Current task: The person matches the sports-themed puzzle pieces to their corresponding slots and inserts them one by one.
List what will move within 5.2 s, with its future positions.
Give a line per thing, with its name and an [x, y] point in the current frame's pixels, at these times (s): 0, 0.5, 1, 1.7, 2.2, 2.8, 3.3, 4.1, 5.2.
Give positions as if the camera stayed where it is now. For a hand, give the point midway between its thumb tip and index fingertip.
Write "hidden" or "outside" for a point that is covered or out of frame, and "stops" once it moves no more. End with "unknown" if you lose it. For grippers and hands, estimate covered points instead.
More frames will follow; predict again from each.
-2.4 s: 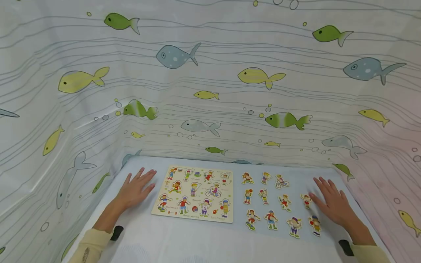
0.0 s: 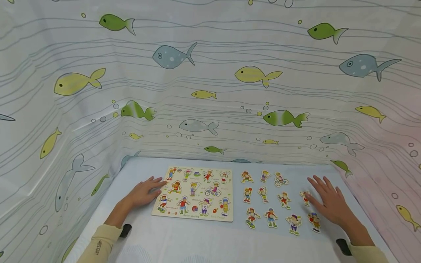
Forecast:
right hand: [304, 188] [297, 187] [291, 185] [280, 184] [272, 183] [258, 183] [252, 185] [247, 181] [243, 178]

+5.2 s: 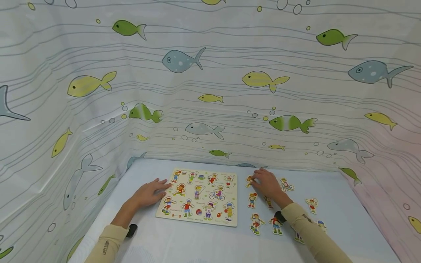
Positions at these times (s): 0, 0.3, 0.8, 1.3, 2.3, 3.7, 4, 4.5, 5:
running child puzzle piece: [251, 181] [250, 181] [249, 180] [245, 178] [231, 179] [205, 182] [200, 182] [190, 183] [184, 187]
right hand: [248, 183] [248, 182] [246, 181] [242, 179] [230, 179] [201, 185] [196, 185] [185, 188] [182, 188]

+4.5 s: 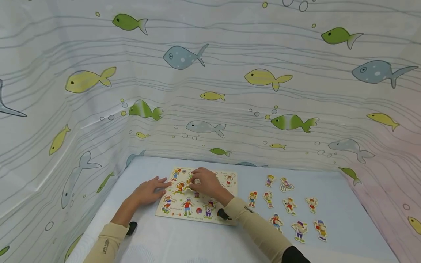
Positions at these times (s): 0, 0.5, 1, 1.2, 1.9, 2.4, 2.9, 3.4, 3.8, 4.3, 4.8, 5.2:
running child puzzle piece: [191, 182] [185, 185] [182, 187] stops
right hand: [186, 187] [182, 187] [180, 187] [178, 188] [175, 189] [175, 190] [175, 190] [175, 189] [178, 188] [183, 187] [191, 185] [198, 185]

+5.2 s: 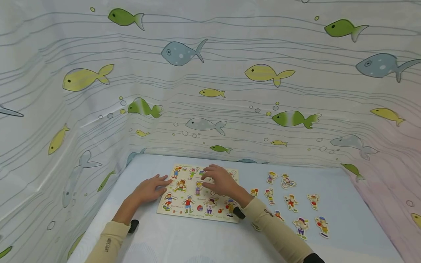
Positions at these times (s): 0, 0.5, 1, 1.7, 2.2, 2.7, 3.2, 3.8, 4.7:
right hand: [198, 183] [208, 182] [221, 179] [237, 177] [248, 176] [257, 176] [263, 177] [266, 178] [269, 179]

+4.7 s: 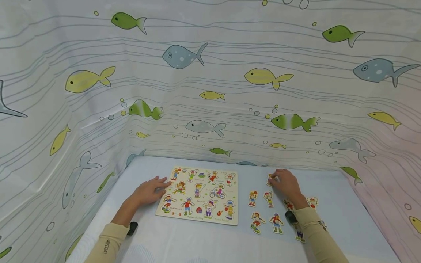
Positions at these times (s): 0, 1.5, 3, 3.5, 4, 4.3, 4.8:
purple-clothed child puzzle piece: [271, 179] [251, 178] [230, 179] [223, 180] [216, 181] [212, 182] [205, 185]
right hand: [268, 181] [248, 179] [226, 181] [219, 182] [211, 185] [207, 187] [200, 187]

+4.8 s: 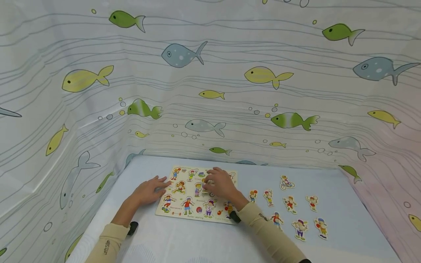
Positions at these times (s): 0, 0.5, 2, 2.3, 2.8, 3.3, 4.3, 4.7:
purple-clothed child puzzle piece: [205, 184] [198, 187] stops
right hand: [200, 187] [194, 188] [193, 191] [193, 191] [194, 191] [199, 191] [214, 188] [222, 186]

